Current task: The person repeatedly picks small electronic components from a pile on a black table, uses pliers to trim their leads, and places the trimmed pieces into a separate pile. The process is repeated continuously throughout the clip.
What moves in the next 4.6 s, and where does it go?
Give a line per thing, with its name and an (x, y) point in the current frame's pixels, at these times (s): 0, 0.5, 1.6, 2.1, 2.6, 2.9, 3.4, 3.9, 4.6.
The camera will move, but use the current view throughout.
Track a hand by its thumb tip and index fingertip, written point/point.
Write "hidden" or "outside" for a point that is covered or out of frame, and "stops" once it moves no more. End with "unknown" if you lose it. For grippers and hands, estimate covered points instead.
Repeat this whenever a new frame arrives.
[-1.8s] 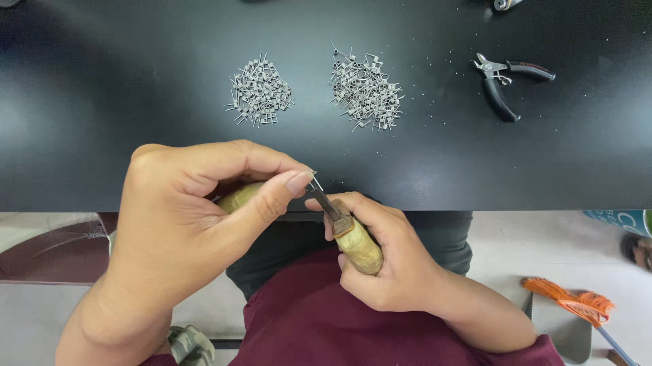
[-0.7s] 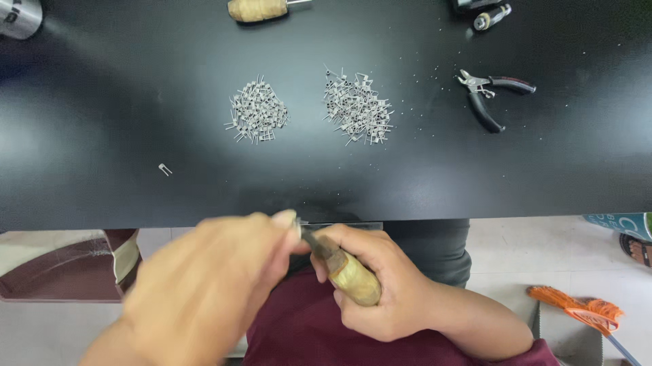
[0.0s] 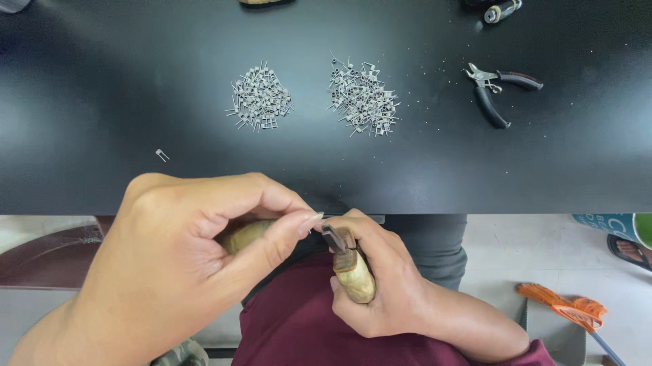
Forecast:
pliers with tape-wrapped handles: (349, 267) (344, 271) (387, 251) (474, 163) stops
black-handled side cutters: (495, 87) (495, 87) (495, 87) (495, 87) (495, 112) (336, 204) (327, 207) (323, 206) (323, 197)
short pointed tool with wrapped handle: (248, 236) (261, 236) (253, 220) (275, 209) hidden hidden hidden hidden hidden
small two-lead metal component: (322, 220) (328, 217) (322, 214) (324, 210) (305, 188) (313, 186) (308, 188) (308, 187) (312, 176)
left hand: (307, 223)/(301, 236) (316, 221)/(312, 232) (318, 208)/(315, 231) (325, 202)/(310, 223) (297, 190)/(295, 185) (297, 188)/(303, 187) (296, 190)/(302, 185) (292, 186)/(299, 189) (298, 175)/(298, 177)
right hand: (341, 274)/(319, 230) (334, 288)/(316, 237) (362, 276)/(383, 231) (475, 119)/(515, 62) (467, 130)/(466, 94) (336, 220)/(303, 149) (323, 223)/(293, 150) (318, 221)/(298, 151) (314, 208)/(299, 144)

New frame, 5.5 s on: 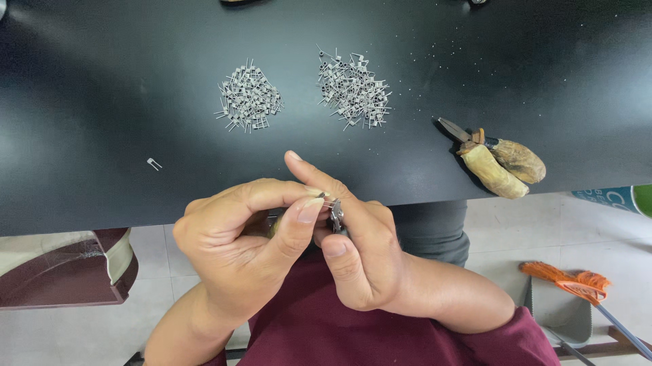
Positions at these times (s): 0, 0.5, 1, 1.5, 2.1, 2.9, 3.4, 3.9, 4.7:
black-handled side cutters: (338, 221) (339, 213) (481, 107) (483, 57) (500, 77) stops
short pointed tool with wrapped handle: (275, 224) hidden hidden hidden hidden (228, 161) (245, 172) (254, 172) (228, 171)
small two-lead metal component: (326, 199) (329, 192) (315, 170) (306, 159) (304, 161) (303, 167) (315, 153) (306, 155) (332, 155)
left hand: (309, 201)/(310, 198) (312, 194)/(313, 192) (316, 164)/(312, 161) (298, 154)/(300, 150) (246, 140)/(268, 135) (263, 141)/(269, 142) (282, 154)/(292, 146) (292, 155)/(302, 151) (259, 148)/(270, 140)
right hand: (330, 240)/(306, 167) (332, 227)/(311, 167) (466, 106)/(457, 118) (469, 71)/(482, 56) (361, 144)/(344, 148) (306, 169)/(306, 165) (319, 153)/(319, 147) (307, 163)/(321, 149) (336, 157)/(334, 153)

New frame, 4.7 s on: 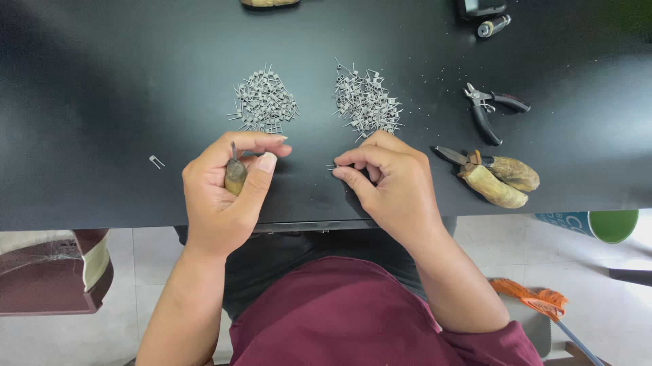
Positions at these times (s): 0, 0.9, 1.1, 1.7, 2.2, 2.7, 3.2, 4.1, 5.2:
pliers with tape-wrapped handles: (492, 177) (492, 177) (492, 177) (492, 177) (492, 177) (492, 177) (492, 177) (356, 239) (368, 250)
short pointed tool with wrapped handle: (235, 175) (223, 176) (203, 172) (234, 178) (274, 162) (290, 230) (284, 229) (274, 227) (266, 249)
small two-lead metal component: (333, 167) (332, 173) (305, 117) (309, 113) hidden hidden hidden hidden hidden
small two-lead metal component: hidden hidden hidden hidden (370, 37) (337, 196) (348, 215) (318, 196) (328, 214)
left hand: (268, 155)/(279, 148) (258, 155)/(266, 147) (233, 151)/(241, 141) (266, 158)/(278, 152) (298, 144)/(303, 121) (330, 217)/(332, 176) (342, 223)/(347, 207) (314, 217)/(317, 191) (319, 233)/(330, 226)
right hand: (337, 168)/(337, 164) (339, 174)/(336, 175) (346, 104)/(338, 93) (346, 56)/(352, 56) (375, 41)/(374, 36) (342, 194)/(352, 187) (369, 225)/(395, 170) (363, 259)/(336, 212) (377, 271)/(336, 213)

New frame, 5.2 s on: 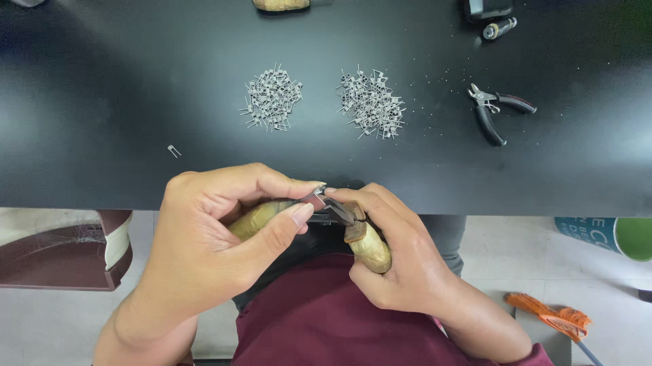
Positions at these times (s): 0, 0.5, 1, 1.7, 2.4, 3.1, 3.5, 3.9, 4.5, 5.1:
pliers with tape-wrapped handles: (364, 240) (355, 243) (360, 235) (379, 234) (370, 263) (374, 286) (387, 243) (361, 221) (352, 228) (355, 234)
short pointed tool with wrapped handle: (258, 219) (255, 207) (265, 214) hidden hidden (285, 279) (276, 224) (270, 182) (254, 195) (259, 197)
small two-lead metal component: (320, 195) (315, 189) (313, 192) (280, 210) (300, 282) (309, 326) (315, 227) (318, 158) (316, 181) (321, 187)
left hand: (306, 207)/(318, 202) (301, 193)/(311, 184) (295, 193)/(308, 177) (271, 208)/(281, 205) (301, 279)/(299, 266) (312, 323)/(307, 312) (304, 209)/(311, 214) (311, 170)/(314, 160) (304, 185)/(317, 176) (310, 186)/(321, 179)
right hand: (368, 256)/(329, 197) (357, 264)/(318, 213) (368, 258)/(317, 209) (375, 223)/(354, 188) (370, 237)/(352, 221) (360, 287)/(348, 250) (399, 249)/(367, 203) (360, 239)/(334, 194) (351, 244)/(321, 199) (350, 248)/(321, 207)

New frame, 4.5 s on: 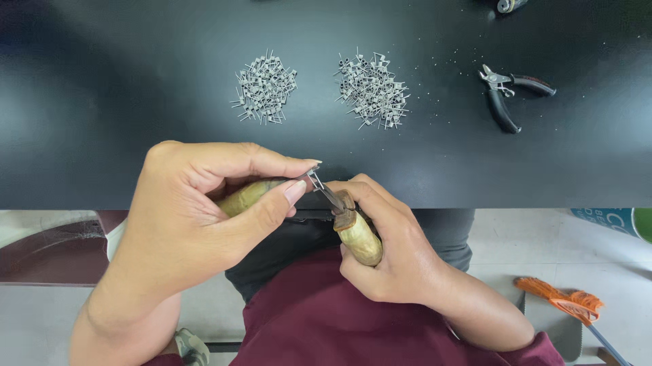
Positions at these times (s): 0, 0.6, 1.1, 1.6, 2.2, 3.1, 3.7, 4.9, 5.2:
pliers with tape-wrapped handles: (354, 230) (357, 237) (357, 246) (358, 256) (365, 274) (351, 265) (359, 271) (502, 181) (562, 143)
black-handled side cutters: (507, 90) (507, 90) (507, 90) (507, 90) (507, 90) (507, 90) (507, 90) (546, 51) (474, 150)
short pointed tool with wrapped handle: (247, 198) (252, 201) (253, 203) (255, 221) (253, 264) (269, 230) (267, 226) (282, 192) (306, 196)
small two-lead metal component: (315, 179) (320, 185) (320, 191) (319, 202) (326, 241) (336, 212) (340, 215) (348, 188) (364, 179)
left hand: (300, 186)/(314, 176) (306, 188)/(319, 179) (309, 184)/(308, 189) (308, 199)/(309, 194) (314, 240)/(321, 234) (324, 210)/(320, 222) (325, 210)/(314, 224) (341, 188)/(333, 199) (354, 179)/(346, 180)
right hand: (354, 243)/(321, 198) (353, 247)/(321, 206) (352, 263)/(313, 217) (353, 273)/(313, 230) (351, 276)/(328, 249) (345, 266)/(330, 217) (342, 273)/(336, 226) (524, 85)/(542, 26) (489, 178)/(425, 158)

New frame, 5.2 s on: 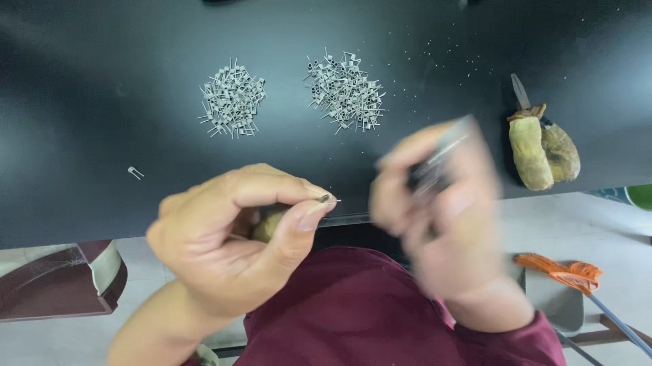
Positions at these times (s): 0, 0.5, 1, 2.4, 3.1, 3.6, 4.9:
black-handled side cutters: (432, 173) (344, 228) (341, 231) (429, 113) (482, 73) stops
short pointed tool with wrapped handle: (270, 224) (270, 233) (266, 237) (234, 221) (209, 194) (193, 177) (238, 208)
small two-lead metal component: (331, 199) (324, 210) (324, 213) (300, 212) (247, 126) hidden hidden
left hand: (319, 200)/(312, 201) (303, 207)/(307, 205) (305, 215)/(305, 206) (289, 201)/(291, 223) (237, 123)/(244, 124) (238, 148)/(234, 121) (278, 185)/(282, 168)
right hand: (453, 199)/(396, 166) (349, 249)/(299, 158) (345, 253)/(293, 160) (421, 114)/(422, 106) (382, 43)/(366, 43) (363, 38)/(367, 49) (529, 128)/(562, 122)

